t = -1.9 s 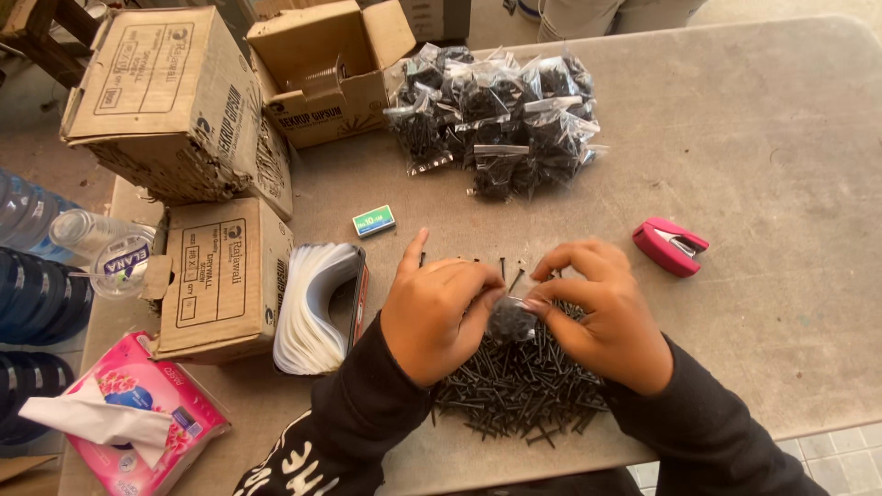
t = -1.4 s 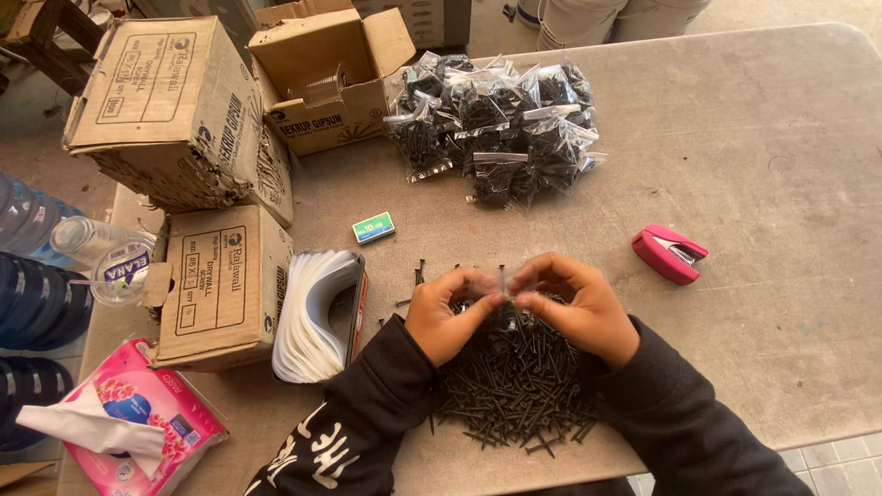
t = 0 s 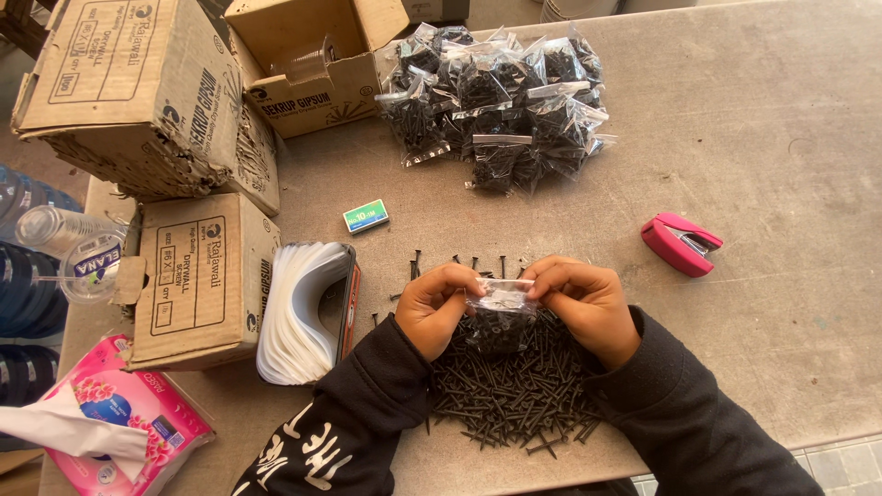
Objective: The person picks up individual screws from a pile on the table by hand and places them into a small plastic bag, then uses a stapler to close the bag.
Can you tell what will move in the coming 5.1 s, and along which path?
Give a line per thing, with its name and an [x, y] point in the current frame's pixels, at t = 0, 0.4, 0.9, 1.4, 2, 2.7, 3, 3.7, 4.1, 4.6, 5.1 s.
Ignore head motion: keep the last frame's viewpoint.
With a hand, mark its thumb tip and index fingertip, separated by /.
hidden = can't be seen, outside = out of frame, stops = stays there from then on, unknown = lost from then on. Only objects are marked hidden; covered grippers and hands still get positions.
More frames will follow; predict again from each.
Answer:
small clear bag full of black screws: [499, 317] [501, 316] [496, 317] [496, 317] [496, 318] [497, 316] [507, 318] [599, 293] [599, 282] [618, 274] [574, 307]
pink stapler: [681, 244] [681, 244] [681, 244] [681, 244] [681, 244] [681, 244] [681, 244] [681, 244] [662, 234] [694, 223] [618, 256]
left hand: [477, 290]/[481, 294] [487, 296]/[482, 291] [478, 288]/[481, 284] [477, 294]/[483, 286] [471, 294]/[482, 297] [489, 292]/[485, 271] [500, 291]/[501, 288] [603, 266]/[601, 265] [605, 253]/[602, 250] [622, 239]/[624, 239] [572, 275]/[574, 273]
right hand: [528, 294]/[528, 298] [526, 299]/[527, 293] [523, 290]/[527, 289] [519, 297]/[518, 290] [523, 293]/[511, 302] [520, 295]/[520, 275] [525, 296]/[527, 277] [632, 279]/[639, 259] [649, 258]/[659, 232] [677, 231]/[699, 213] [635, 256]/[636, 238]

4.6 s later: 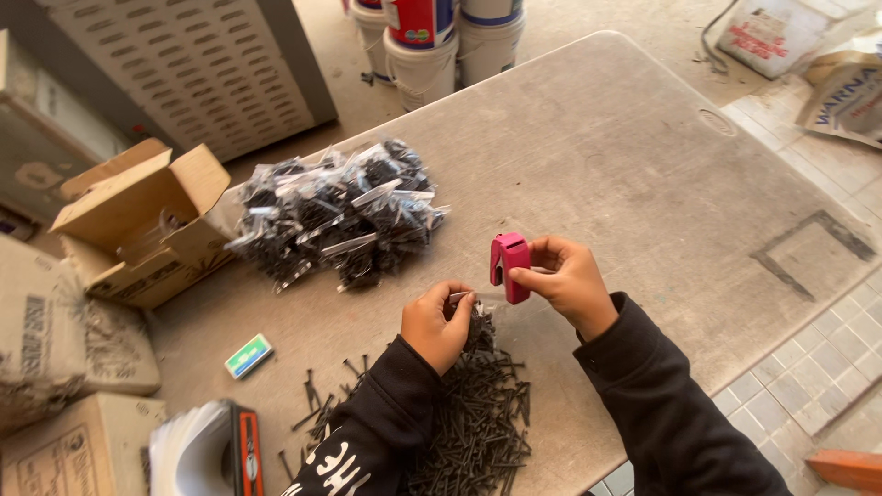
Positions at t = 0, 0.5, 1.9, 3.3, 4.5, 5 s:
small clear bag full of black screws: [477, 325] [434, 377] [397, 411] [391, 432] [403, 428] [403, 428]
pink stapler: [511, 266] [448, 323] [420, 347] [440, 374] [434, 381] [415, 390]
left hand: [469, 296]/[472, 294] [425, 349]/[426, 347] [385, 393]/[383, 394] [405, 412]/[398, 412] [428, 421]/[396, 384] [424, 416]/[400, 405]
right hand: [504, 276]/[516, 254] [460, 318]/[460, 300] [422, 383]/[412, 334] [452, 339]/[420, 335] [438, 332]/[415, 352] [416, 339]/[396, 381]

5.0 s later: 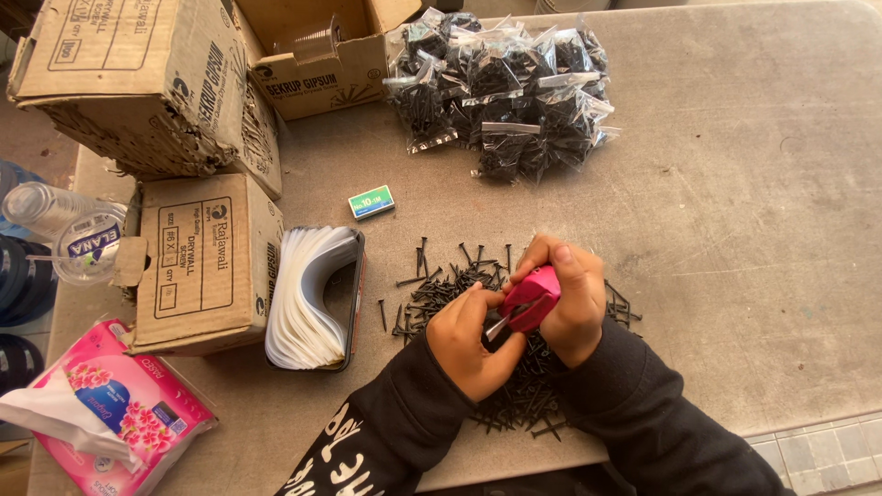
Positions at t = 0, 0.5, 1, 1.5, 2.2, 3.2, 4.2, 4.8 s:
small clear bag full of black screws: [502, 328] [484, 311] [494, 296] [483, 269] [510, 110] [429, 142] stops
pink stapler: [532, 296] [519, 270] [537, 268] [572, 290] [566, 251] [576, 245] [565, 205] [556, 213]
left hand: [523, 326]/[505, 305] [521, 321]/[485, 270] [510, 310]/[486, 259] [488, 275]/[463, 240] [504, 139]/[486, 111] [521, 248]/[503, 199] [496, 277]/[451, 245] [517, 372]/[494, 285]
right hand: [566, 244]/[518, 280] [493, 292]/[533, 220] [526, 282]/[536, 223] [561, 298]/[557, 253] [501, 120]/[513, 96] [555, 251]/[562, 200] [570, 234]/[569, 192] [527, 318]/[511, 291]

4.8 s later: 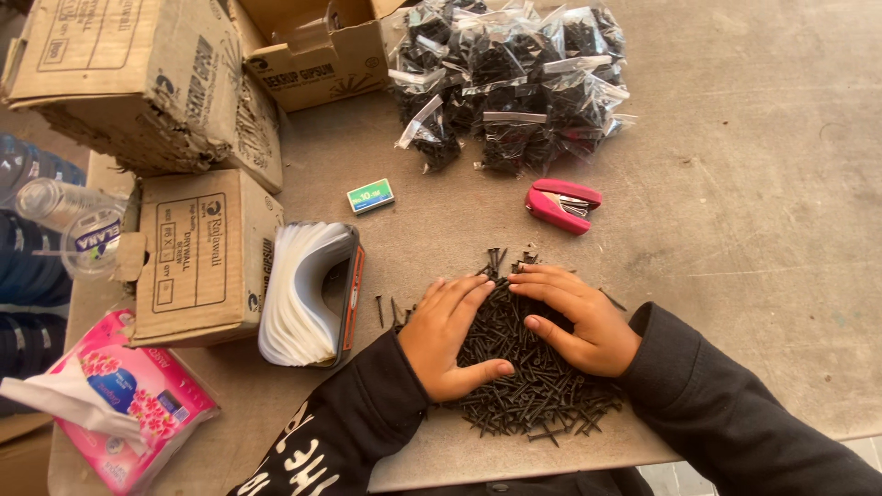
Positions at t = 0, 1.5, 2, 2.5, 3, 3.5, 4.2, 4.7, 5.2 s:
small clear zip bag: hidden [289, 296] [481, 313] [479, 291] [500, 279] [485, 292] [495, 294] [505, 307] [497, 299]
left hand: [513, 374]/[494, 285] [271, 339]/[280, 331] [464, 310]/[461, 317] [486, 293]/[469, 305] [484, 290]/[473, 292] [466, 286]/[482, 286] [483, 306]/[499, 271] [463, 287]/[489, 282] [449, 275]/[453, 279]
right hand: [526, 319]/[511, 291] [327, 257]/[311, 245] [525, 260]/[510, 224] [469, 344]/[488, 307] [512, 288]/[530, 263] [504, 288]/[499, 282] [499, 302]/[499, 300] [523, 331]/[527, 301] [532, 322]/[510, 272]

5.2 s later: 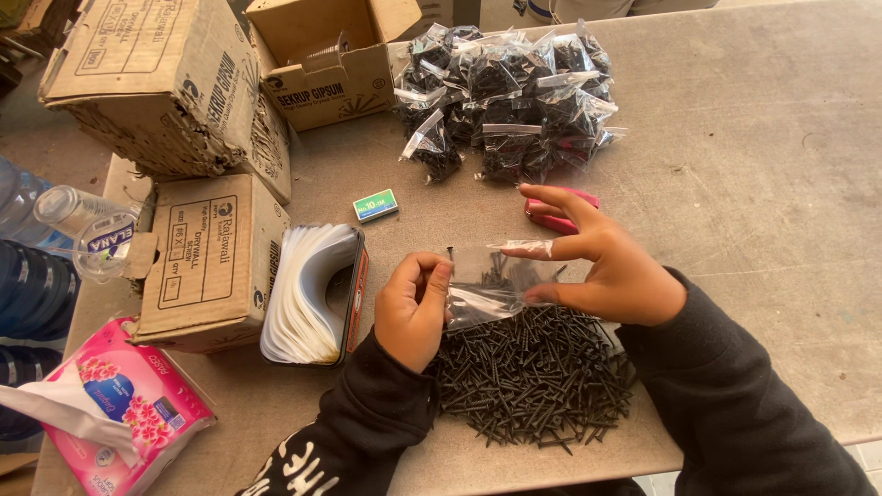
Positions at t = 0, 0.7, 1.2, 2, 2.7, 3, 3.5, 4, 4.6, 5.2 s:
small clear zip bag: [493, 287] [466, 293] [476, 302] [465, 313] [458, 285] [465, 292] [477, 310] [446, 280] [468, 269] [481, 295]
left hand: [446, 266]/[450, 272] [496, 313]/[462, 264] [510, 323]/[477, 276] [498, 315]/[466, 281] [493, 306]/[449, 264] [500, 314]/[458, 267] [506, 323]/[471, 273] [484, 296]/[438, 253] [470, 291]/[451, 247] [494, 305]/[466, 252]
right hand: [528, 305]/[504, 255] [517, 327]/[507, 311] [531, 285]/[531, 275] [474, 324]/[467, 294] [517, 322]/[524, 317] [539, 303]/[525, 296] [481, 300]/[480, 293] [502, 306]/[502, 281] [526, 296]/[527, 286] [494, 295]/[490, 278]

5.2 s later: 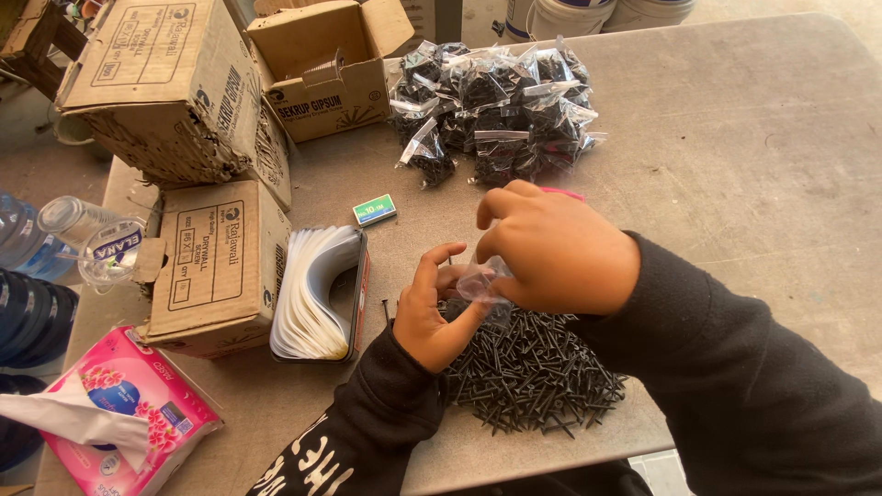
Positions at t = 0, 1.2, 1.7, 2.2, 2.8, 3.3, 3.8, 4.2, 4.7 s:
small clear zip bag: [484, 287] [451, 260] [455, 263] [454, 263] [474, 279] [472, 283] [489, 284] [471, 265] [476, 266]
left hand: [496, 295]/[468, 246] [470, 278]/[455, 251] [472, 281]/[459, 253] [469, 282]/[456, 254] [490, 292]/[477, 262] [499, 297]/[484, 271] [507, 306]/[488, 265] [476, 280]/[472, 264] [479, 287]/[472, 256]
right hand: [496, 285]/[492, 268] [530, 282]/[529, 282] [513, 289]/[516, 278] [514, 286]/[516, 278] [512, 235]/[514, 234] [491, 272]/[494, 264] [506, 298]/[498, 259] [502, 332]/[500, 303] [530, 301]/[517, 292]

